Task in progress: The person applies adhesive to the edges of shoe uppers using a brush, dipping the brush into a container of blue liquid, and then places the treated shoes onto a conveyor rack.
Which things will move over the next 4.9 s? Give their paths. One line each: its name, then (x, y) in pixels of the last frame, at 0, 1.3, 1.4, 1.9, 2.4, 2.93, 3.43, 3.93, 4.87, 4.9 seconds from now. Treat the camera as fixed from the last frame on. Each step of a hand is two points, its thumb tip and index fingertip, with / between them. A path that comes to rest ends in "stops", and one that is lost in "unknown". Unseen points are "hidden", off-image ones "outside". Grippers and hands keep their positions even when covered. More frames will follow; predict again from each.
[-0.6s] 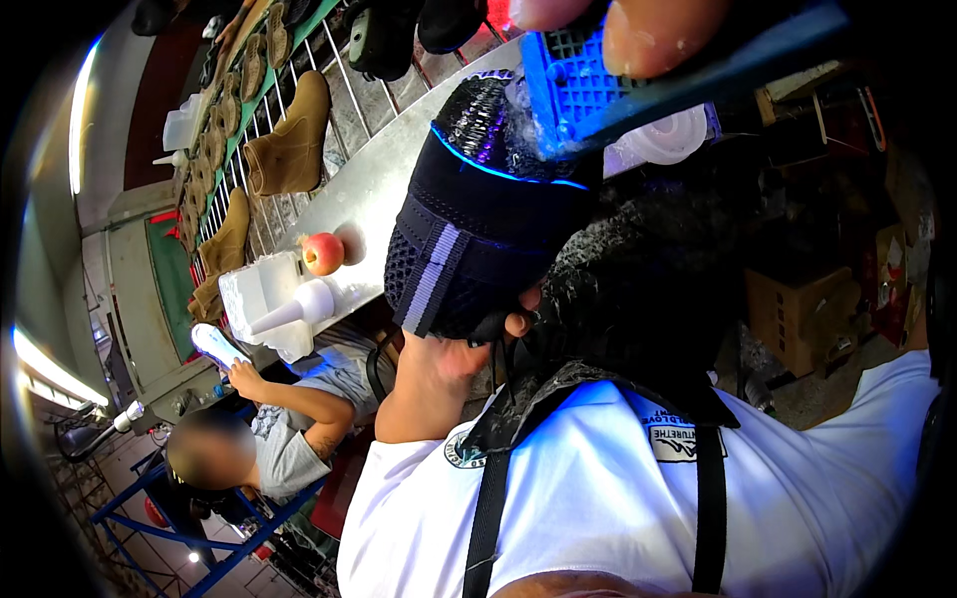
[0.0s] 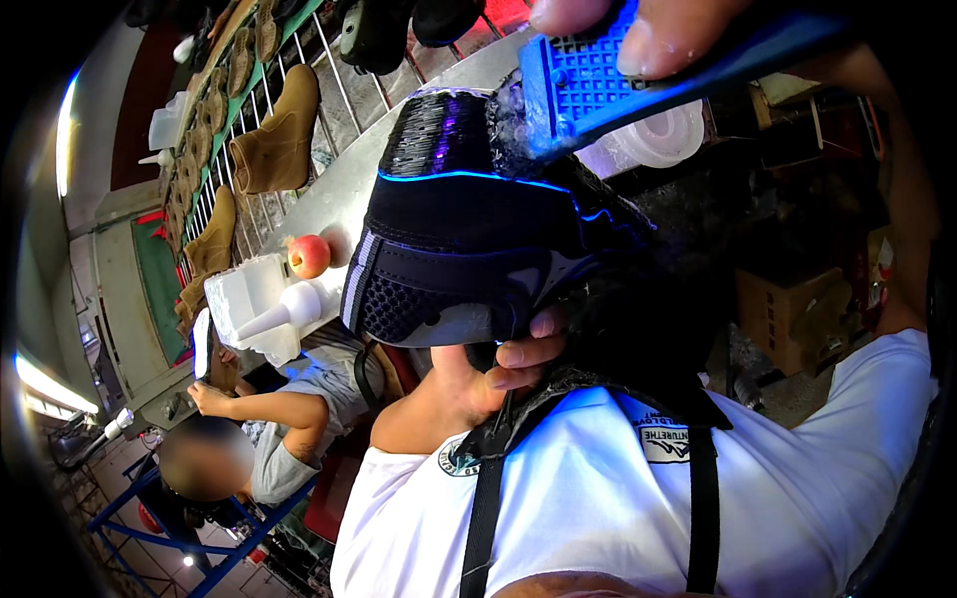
black sneaker upper: (476, 221) (311, 26) outside outside outside outside outside outside hidden hidden
blue-green adhesive brush: (658, 78) (787, 129) (776, 131) (756, 169) (740, 157) (729, 69) (687, 40) (645, 28) (695, 127) (699, 130)
tan suede ankle boot upper: (278, 141) (278, 141) (278, 141) (278, 141) (278, 141) (278, 141) (278, 141) (288, 107) (355, 110) (360, 110)
left hand: (472, 259)/(553, 283) (319, 85)/(305, 40) outside outside outside (464, 155)/(461, 137) (424, 143)/(412, 125) (333, 103)/(292, 70) (436, 162)/(327, 93) (436, 166)/(330, 97)
right hand: (651, 168)/(613, 134) (793, 160)/(802, 114) (779, 161)/(793, 121) (761, 192)/(767, 165) (755, 184)/(752, 147) (734, 19)/(723, 35) outside/(674, 6) outside/(630, 3) (693, 137)/(691, 115) (695, 132)/(694, 112)

